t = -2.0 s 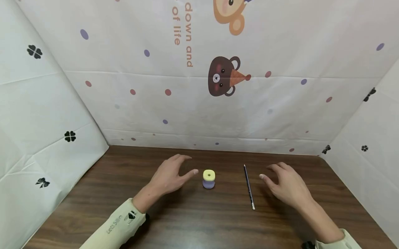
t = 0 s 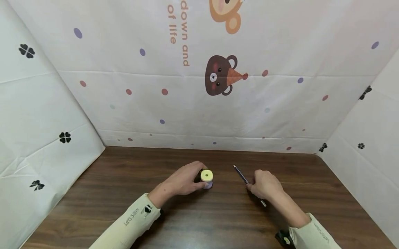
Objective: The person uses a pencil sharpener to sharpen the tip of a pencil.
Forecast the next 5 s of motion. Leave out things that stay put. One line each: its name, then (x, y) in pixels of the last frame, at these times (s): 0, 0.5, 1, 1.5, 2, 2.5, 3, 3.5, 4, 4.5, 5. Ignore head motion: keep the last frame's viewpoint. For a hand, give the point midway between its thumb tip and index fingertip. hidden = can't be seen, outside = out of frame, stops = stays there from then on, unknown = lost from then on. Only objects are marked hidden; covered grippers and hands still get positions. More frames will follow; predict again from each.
purple and yellow pencil sharpener: (207, 179) (205, 177) (204, 174) (204, 183) (207, 187) (208, 189) (210, 190) (210, 186) (207, 184) (211, 188) (207, 182)
dark pencil with white eraser: (249, 185) (248, 180) (249, 178) (243, 184) (242, 188) (242, 192) (244, 193) (243, 188) (240, 181) (244, 191) (240, 185)
left hand: (209, 180) (208, 179) (209, 176) (215, 183) (214, 189) (215, 192) (217, 195) (217, 189) (215, 187) (217, 192) (214, 185)
right hand: (253, 189) (254, 185) (252, 180) (248, 186) (244, 189) (238, 191) (236, 199) (234, 193) (238, 180) (238, 196) (234, 191)

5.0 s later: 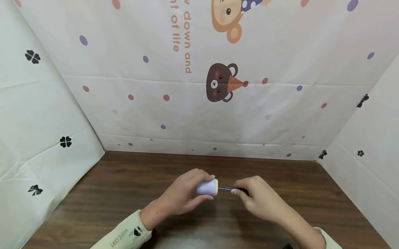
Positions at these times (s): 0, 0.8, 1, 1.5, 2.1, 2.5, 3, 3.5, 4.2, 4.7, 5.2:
purple and yellow pencil sharpener: (208, 187) (205, 186) (204, 187) (205, 189) (204, 186) (204, 188) (207, 193) (205, 189) (205, 190) (205, 191) (209, 198)
dark pencil with white eraser: (241, 190) (239, 184) (239, 187) (239, 193) (238, 186) (238, 188) (241, 198) (240, 190) (239, 194) (240, 191) (242, 203)
left hand: (215, 191) (213, 190) (211, 191) (213, 195) (212, 192) (212, 193) (215, 199) (214, 195) (213, 196) (213, 197) (216, 204)
right hand: (235, 197) (234, 189) (237, 182) (233, 201) (230, 186) (232, 192) (235, 203) (234, 189) (231, 200) (233, 190) (235, 208)

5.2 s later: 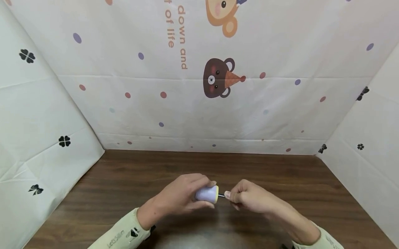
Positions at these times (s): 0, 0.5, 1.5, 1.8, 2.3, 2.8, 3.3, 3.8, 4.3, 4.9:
purple and yellow pencil sharpener: (208, 194) (203, 190) (199, 184) (200, 188) (206, 193) (200, 183) (206, 193) (201, 186) stops
dark pencil with white eraser: (241, 199) (237, 190) (235, 184) (235, 188) (238, 200) (235, 179) (239, 198) (237, 182) (235, 196) (238, 187)
left hand: (215, 200) (211, 196) (208, 191) (208, 195) (213, 199) (209, 189) (213, 198) (209, 192) (210, 197) (209, 195)
right hand: (234, 204) (234, 185) (229, 184) (230, 186) (231, 203) (233, 175) (230, 203) (230, 180) (224, 203) (231, 184)

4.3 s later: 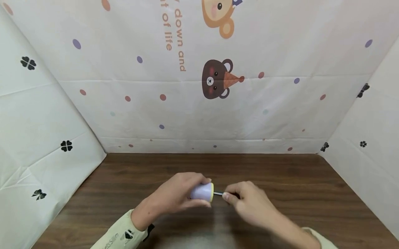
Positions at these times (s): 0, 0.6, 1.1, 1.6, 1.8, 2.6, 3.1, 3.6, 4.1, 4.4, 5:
purple and yellow pencil sharpener: (203, 192) (201, 190) (203, 192) (200, 188) (201, 191) (202, 186) (202, 189) (201, 186) (202, 191) (210, 200) (203, 189)
dark pencil with white eraser: (236, 197) (238, 187) (236, 198) (237, 186) (238, 190) (236, 183) (235, 190) (235, 186) (237, 190) (241, 205) (239, 185)
right hand: (225, 204) (231, 185) (224, 206) (228, 184) (229, 186) (226, 186) (224, 197) (224, 191) (228, 189) (230, 208) (229, 182)

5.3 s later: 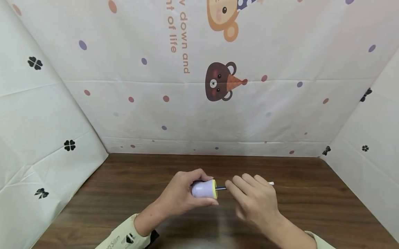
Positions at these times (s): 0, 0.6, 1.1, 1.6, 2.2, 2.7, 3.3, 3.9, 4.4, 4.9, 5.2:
purple and yellow pencil sharpener: (204, 189) (206, 189) (205, 193) (209, 197) (203, 190) (211, 202) (206, 193) (213, 199) (205, 199) (207, 198) (210, 198)
dark pencil with white eraser: (239, 186) (239, 189) (240, 189) (240, 203) (237, 189) (243, 207) (242, 190) (244, 203) (244, 199) (239, 199) (239, 201)
left hand: (215, 198) (216, 198) (213, 201) (215, 202) (214, 199) (219, 209) (217, 202) (221, 203) (214, 207) (217, 205) (217, 204)
right hand: (233, 188) (228, 195) (231, 188) (227, 209) (227, 191) (231, 214) (232, 190) (231, 211) (233, 193) (227, 207) (226, 209)

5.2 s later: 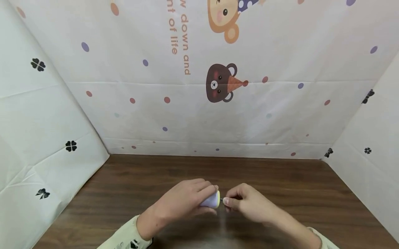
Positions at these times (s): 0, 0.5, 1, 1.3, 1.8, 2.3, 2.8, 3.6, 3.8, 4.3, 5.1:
purple and yellow pencil sharpener: (210, 199) (202, 198) (205, 200) (207, 200) (202, 197) (208, 203) (201, 189) (207, 201) (204, 195) (200, 194) (204, 197)
dark pencil with white eraser: (240, 203) (239, 198) (236, 203) (237, 204) (240, 195) (238, 206) (233, 184) (237, 204) (235, 198) (237, 191) (236, 200)
left hand: (218, 205) (212, 206) (215, 207) (214, 207) (212, 205) (214, 209) (212, 197) (214, 206) (213, 202) (209, 202) (212, 204)
right hand: (226, 210) (230, 193) (224, 212) (225, 212) (231, 192) (226, 211) (223, 187) (223, 210) (221, 204) (225, 191) (223, 205)

